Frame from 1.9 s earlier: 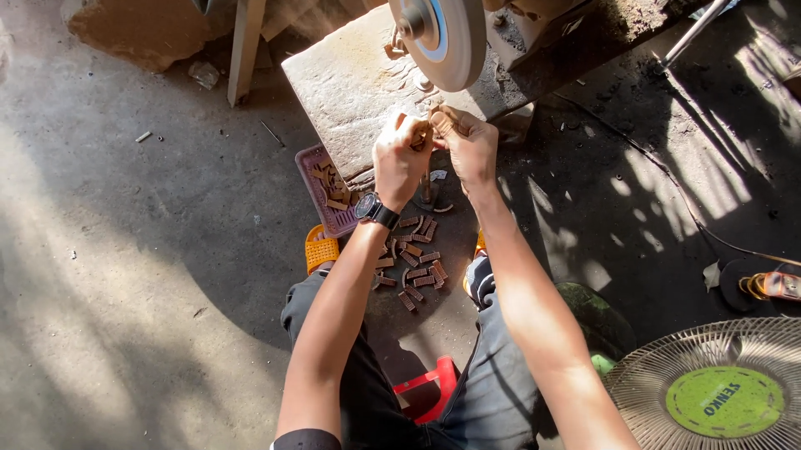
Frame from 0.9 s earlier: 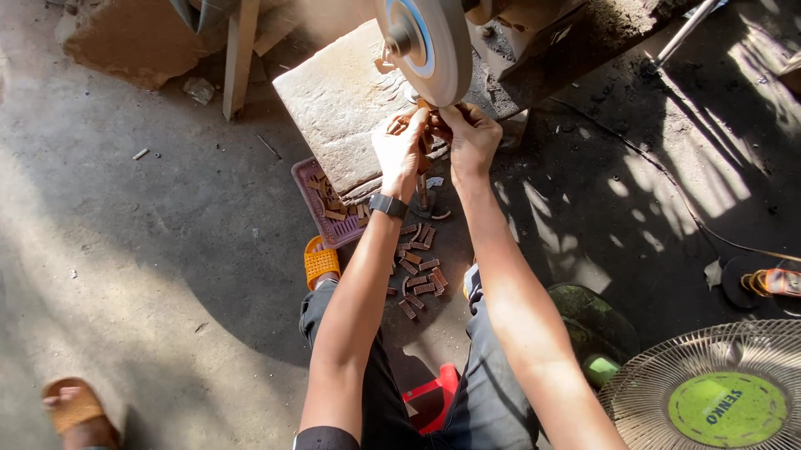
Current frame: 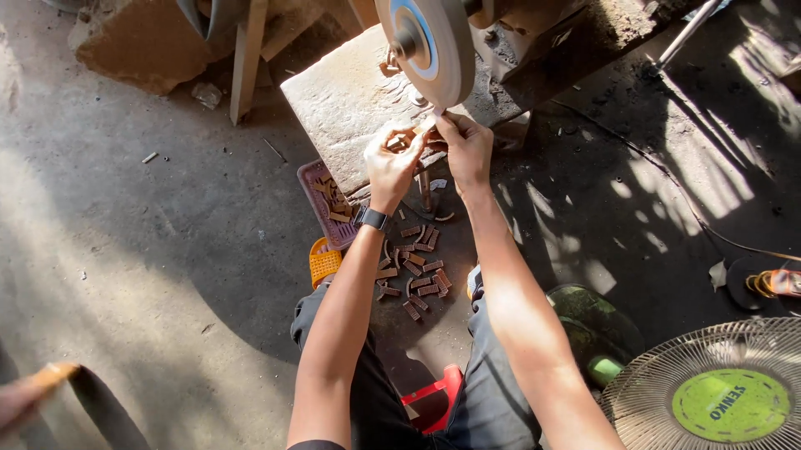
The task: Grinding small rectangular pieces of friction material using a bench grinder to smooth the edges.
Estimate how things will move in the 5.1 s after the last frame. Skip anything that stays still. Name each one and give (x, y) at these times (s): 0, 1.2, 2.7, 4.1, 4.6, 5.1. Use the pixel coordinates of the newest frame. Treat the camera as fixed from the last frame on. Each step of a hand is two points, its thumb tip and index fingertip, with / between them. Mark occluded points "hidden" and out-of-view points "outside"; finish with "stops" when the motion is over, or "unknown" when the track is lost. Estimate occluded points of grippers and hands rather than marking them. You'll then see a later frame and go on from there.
small brown friction piece: (428, 121) (422, 120) (445, 113) (440, 118) (437, 120) (445, 137)
handful of brown friction pieces: (398, 143) (390, 145) (408, 127) (408, 129) (406, 136) (402, 163)
left hand: (425, 134)/(418, 132) (416, 136)/(407, 136) (439, 109)/(434, 114) (440, 118)/(430, 117) (440, 127)/(426, 127) (432, 155)/(421, 144)
right hand: (437, 118)/(435, 119) (422, 137)/(422, 114) (458, 107)/(456, 113) (447, 115)/(441, 107) (444, 125)/(436, 115) (445, 132)/(447, 129)

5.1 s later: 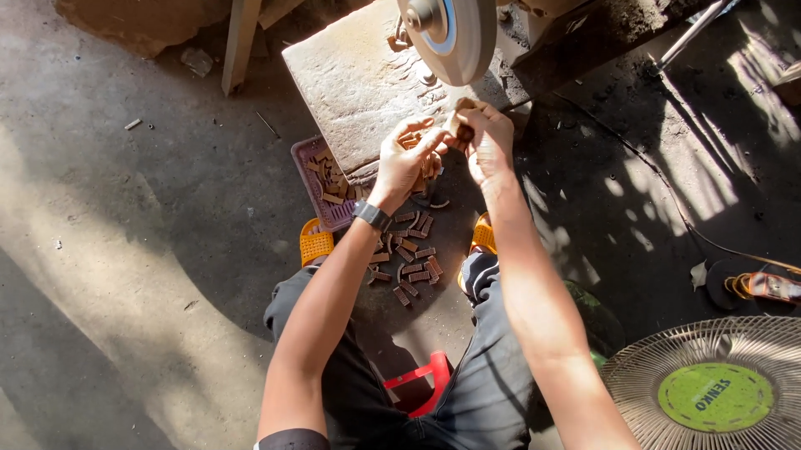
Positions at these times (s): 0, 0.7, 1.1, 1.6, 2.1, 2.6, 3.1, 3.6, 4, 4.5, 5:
small brown friction piece: hidden (452, 151) (470, 109) (456, 97) (444, 96) (442, 95) (445, 95) (450, 95) (455, 96) (441, 94) (445, 94)
handful of brown friction pieces: (411, 140) (431, 157) (442, 130) (437, 121) (428, 121) (427, 119) (429, 118) (434, 118) (440, 116) (424, 117) (428, 115)
left hand: (443, 133)/(431, 122) (463, 176)/(447, 133) (471, 126)/(465, 110) (457, 113)/(457, 104) (447, 110)/(446, 103) (444, 104)/(446, 106) (453, 108)/(453, 106) (454, 106)/(455, 104) (461, 106)/(464, 100) (448, 108)/(448, 105) (449, 105)/(447, 97)
right hand: (457, 110)/(458, 108) (463, 143)/(463, 142) (476, 101)/(476, 103) (463, 89)/(464, 101) (447, 87)/(445, 94) (443, 87)/(443, 92) (444, 85)/(446, 91) (453, 85)/(456, 93) (464, 84)/(464, 98) (445, 86)/(446, 91) (449, 81)/(451, 88)

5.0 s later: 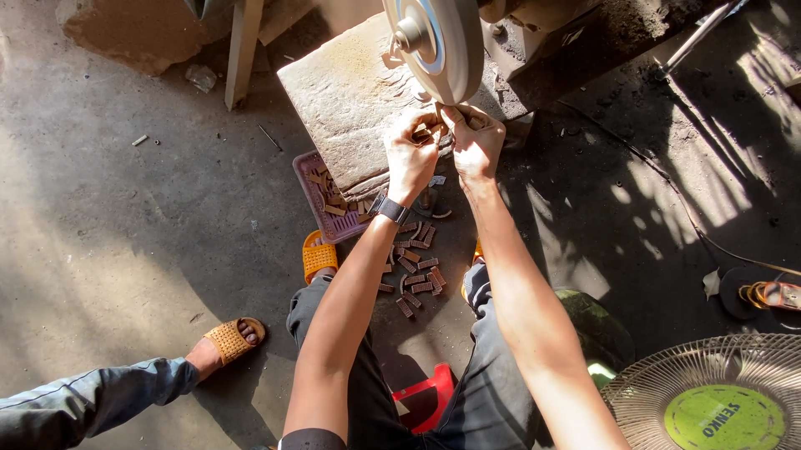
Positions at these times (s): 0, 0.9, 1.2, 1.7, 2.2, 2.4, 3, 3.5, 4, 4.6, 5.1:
small brown friction piece: (438, 112) (438, 113) (427, 122) (441, 119) (453, 110) (455, 110) (425, 118) (439, 116) (442, 111) (446, 113) (432, 132)
handful of brown friction pieces: (422, 134) (421, 134) (413, 145) (404, 138) (416, 123) (419, 123) (398, 142) (410, 131) (411, 123) (414, 124) (397, 149)
left hand: (443, 123)/(440, 116) (442, 123)/(441, 116) (427, 135)/(425, 134) (434, 132)/(422, 126) (447, 109)/(443, 109) (456, 107)/(448, 109) (420, 128)/(413, 123) (443, 123)/(432, 120) (439, 110)/(427, 111) (447, 115)/(437, 116) (430, 141)/(421, 127)
right hand: (441, 100)/(444, 107) (445, 101)/(448, 107) (426, 118)/(432, 116) (447, 122)/(447, 120) (468, 101)/(465, 105) (470, 99)/(466, 104) (434, 114)/(434, 117) (449, 115)/(443, 111) (451, 110)/(447, 110) (452, 114)/(450, 115) (439, 140)/(433, 130)

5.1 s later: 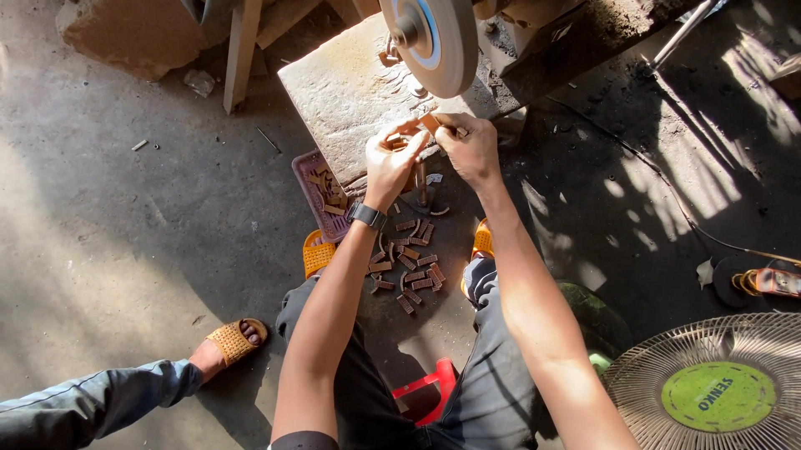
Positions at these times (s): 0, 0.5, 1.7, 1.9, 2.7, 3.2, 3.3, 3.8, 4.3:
small brown friction piece: (429, 124) (452, 105) (443, 106) (434, 108) (434, 110) (427, 130) (429, 133) hidden hidden
handful of brown friction pieces: (396, 141) (413, 123) (409, 119) (401, 125) (406, 126) (402, 157) (403, 162) (426, 178) (427, 176)
left hand: (428, 133)/(419, 119) (443, 109)/(437, 111) (438, 107)/(429, 108) (434, 117)/(421, 115) (436, 116)/(424, 115) (426, 152)/(414, 147) (428, 156)/(418, 150) (452, 194)/(454, 144) (460, 181)/(471, 168)
right hand: (435, 131)/(430, 122) (448, 105)/(457, 99) (452, 99)/(447, 99) (444, 112)/(437, 105) (442, 114)/(438, 104) (435, 130)/(434, 128) (437, 133)/(436, 131) (438, 163)/(436, 162) (443, 160)/(439, 160)

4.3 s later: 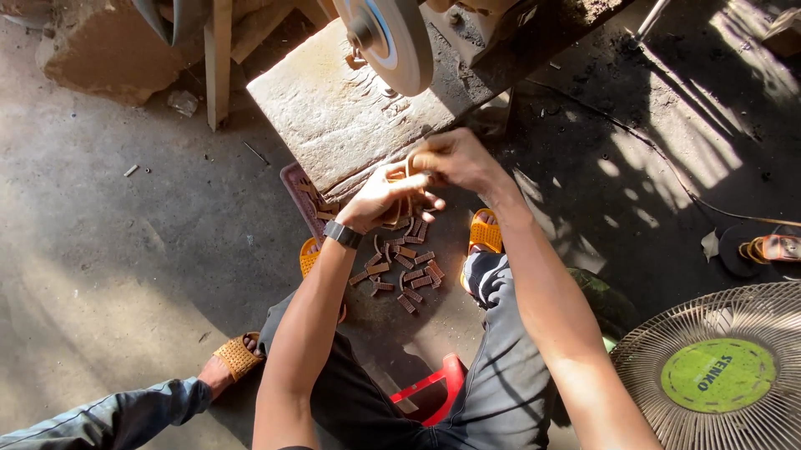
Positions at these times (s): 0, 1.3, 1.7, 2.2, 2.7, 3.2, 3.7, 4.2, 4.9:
small brown friction piece: (411, 164) (401, 107) (400, 106) (401, 106) (404, 106) (409, 106) (400, 107) (407, 105) (404, 115)
handful of brown friction pieces: (397, 177) (390, 131) (389, 129) (389, 130) (391, 128) (397, 125) (387, 129) (396, 124) (367, 138)
left hand: (429, 180)/(441, 165) (406, 117)/(405, 113) (406, 115)/(404, 112) (409, 116)/(407, 114) (410, 114)/(410, 110) (413, 116)/(415, 106) (403, 115)/(403, 108) (415, 115)/(413, 106) (395, 128)/(366, 107)
right hand: (411, 159)/(408, 160) (397, 98)/(399, 112) (398, 98)/(400, 113) (398, 98)/(398, 110) (401, 99)/(402, 109) (407, 92)/(407, 100) (399, 99)/(400, 111) (408, 92)/(409, 105) (410, 115)/(412, 122)

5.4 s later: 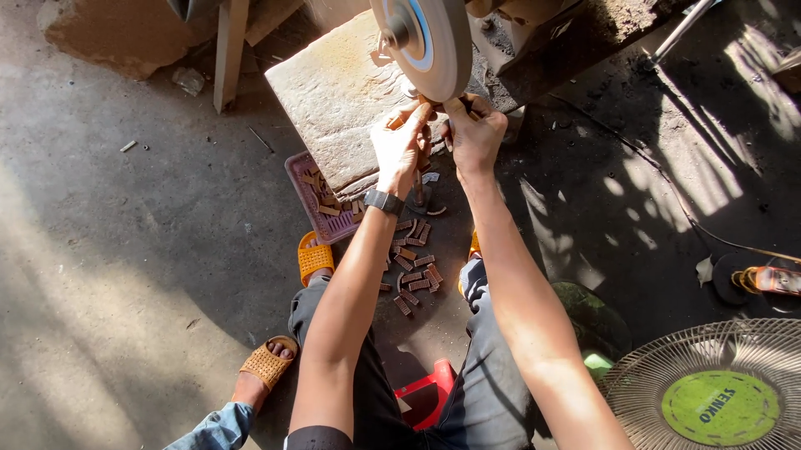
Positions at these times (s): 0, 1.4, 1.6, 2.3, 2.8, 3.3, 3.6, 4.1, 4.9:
small brown friction piece: (437, 106) (428, 114) (431, 109) (425, 113) (425, 123) (436, 111) (448, 105) (404, 110) (430, 109)
handful of brown friction pieces: (398, 120) (395, 134) (398, 129) (395, 134) (392, 148) (394, 129) (405, 119) (374, 137) (397, 124)
left hand: (429, 104)/(426, 103) (425, 120)/(417, 122) (428, 117)/(420, 118) (423, 123)/(415, 124) (428, 144)/(406, 132) (424, 117)/(419, 114) (438, 107)/(434, 106) (393, 121)/(385, 109) (427, 108)/(415, 110)
right hand: (444, 91)/(444, 102) (437, 117)/(428, 113) (442, 109)/(434, 110) (431, 121)/(425, 104) (433, 124)/(431, 119) (446, 112)/(456, 106) (459, 95)/(459, 103) (414, 107)/(415, 112) (441, 105)/(438, 113)

